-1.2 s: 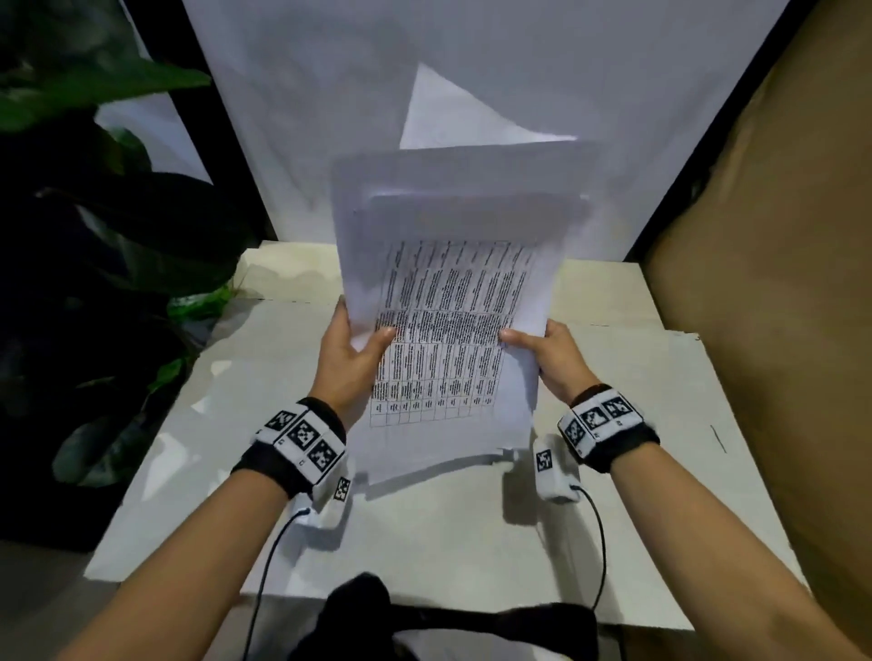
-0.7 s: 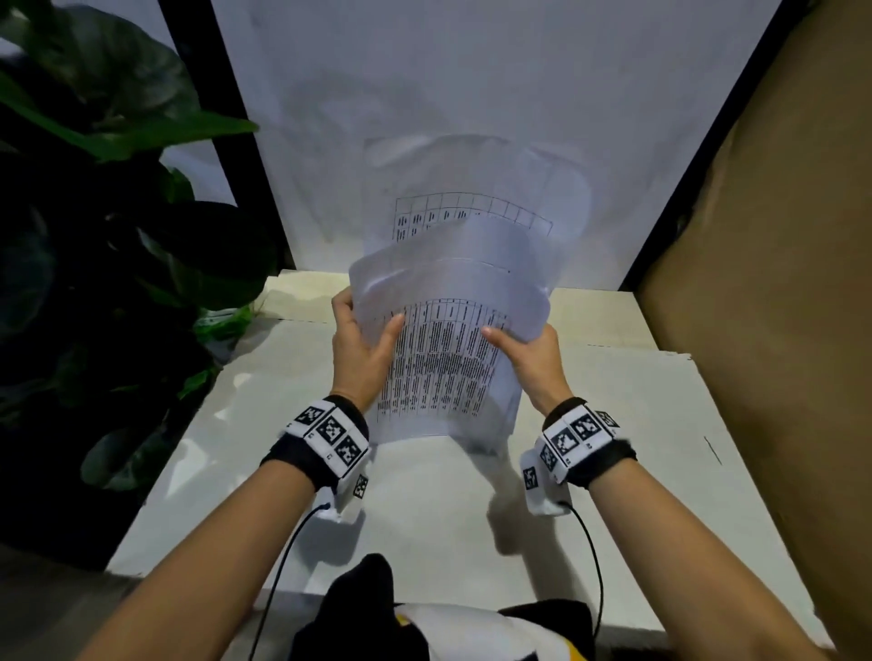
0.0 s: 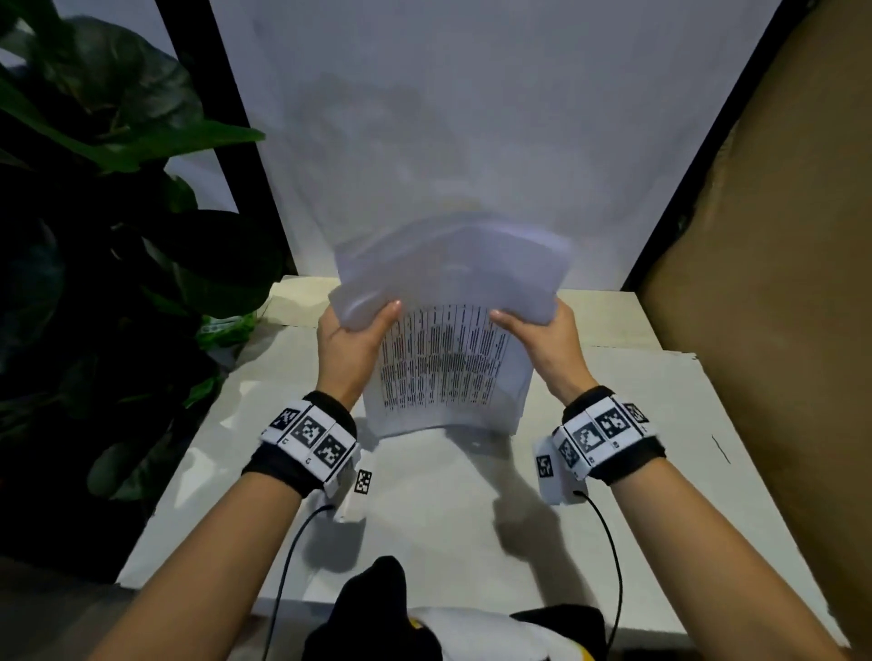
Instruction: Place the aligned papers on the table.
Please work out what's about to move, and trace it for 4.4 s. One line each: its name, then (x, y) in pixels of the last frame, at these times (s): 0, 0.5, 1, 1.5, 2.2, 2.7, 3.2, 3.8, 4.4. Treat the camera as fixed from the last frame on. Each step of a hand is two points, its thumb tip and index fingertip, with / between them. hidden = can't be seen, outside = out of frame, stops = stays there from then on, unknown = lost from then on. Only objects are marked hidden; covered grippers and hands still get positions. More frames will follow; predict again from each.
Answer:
stack of printed white papers: (444, 334) (442, 338) (445, 342) (420, 355) (404, 345) (394, 367) (390, 365) (411, 377) (417, 377)
left hand: (395, 304)/(378, 287) (395, 260)/(384, 282) (414, 318)/(402, 296) (374, 315)/(372, 298) (359, 330)/(345, 309) (359, 340)/(344, 315) (344, 336)/(342, 326) (369, 321)/(361, 298) (365, 321)/(376, 307)
right hand: (491, 313)/(504, 289) (540, 228)/(518, 277) (500, 263)/(502, 263) (483, 321)/(486, 302) (453, 330)/(454, 315) (362, 317)/(373, 224) (453, 289)/(454, 282) (459, 332)/(461, 313) (466, 307)/(474, 287)

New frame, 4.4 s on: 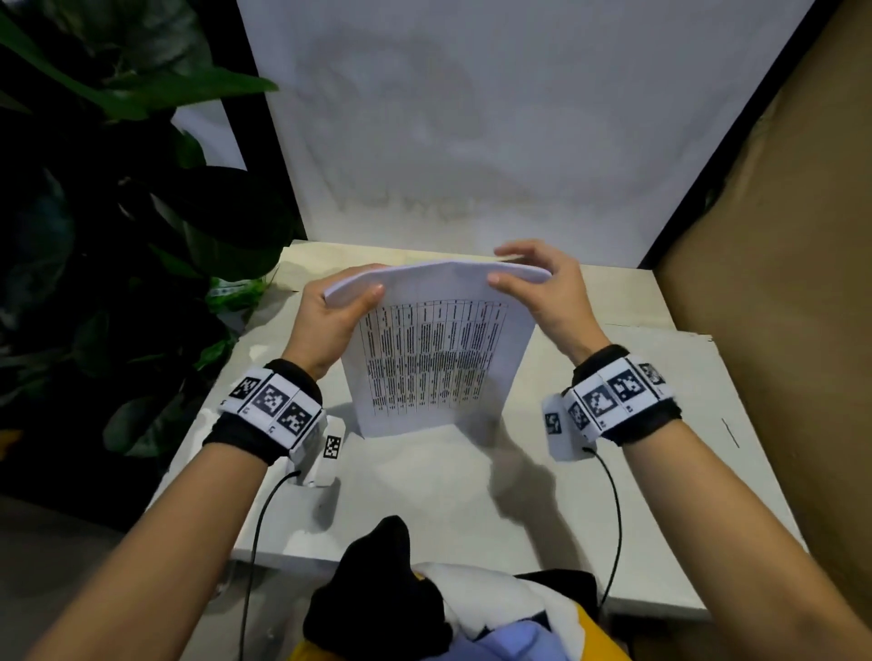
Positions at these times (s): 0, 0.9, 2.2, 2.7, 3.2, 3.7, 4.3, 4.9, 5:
stack of printed white papers: (433, 349) (494, 308) (461, 351) (459, 348) (439, 336) (422, 324) (427, 346) (422, 346) (414, 350)
left hand: (381, 290)/(395, 276) (367, 344)/(368, 344) (390, 357)/(365, 355) (376, 346)/(366, 338) (433, 299)/(435, 287) (373, 288)/(378, 287) (385, 327)/(384, 322) (383, 364)/(377, 371) (374, 366)/(375, 373)
right hand: (486, 279)/(496, 259) (582, 230)/(579, 228) (537, 361)/(540, 351) (537, 339)/(543, 341) (477, 262)/(473, 268) (525, 272)/(529, 275) (479, 330)/(473, 325) (465, 366)/(469, 377) (459, 364)/(462, 365)

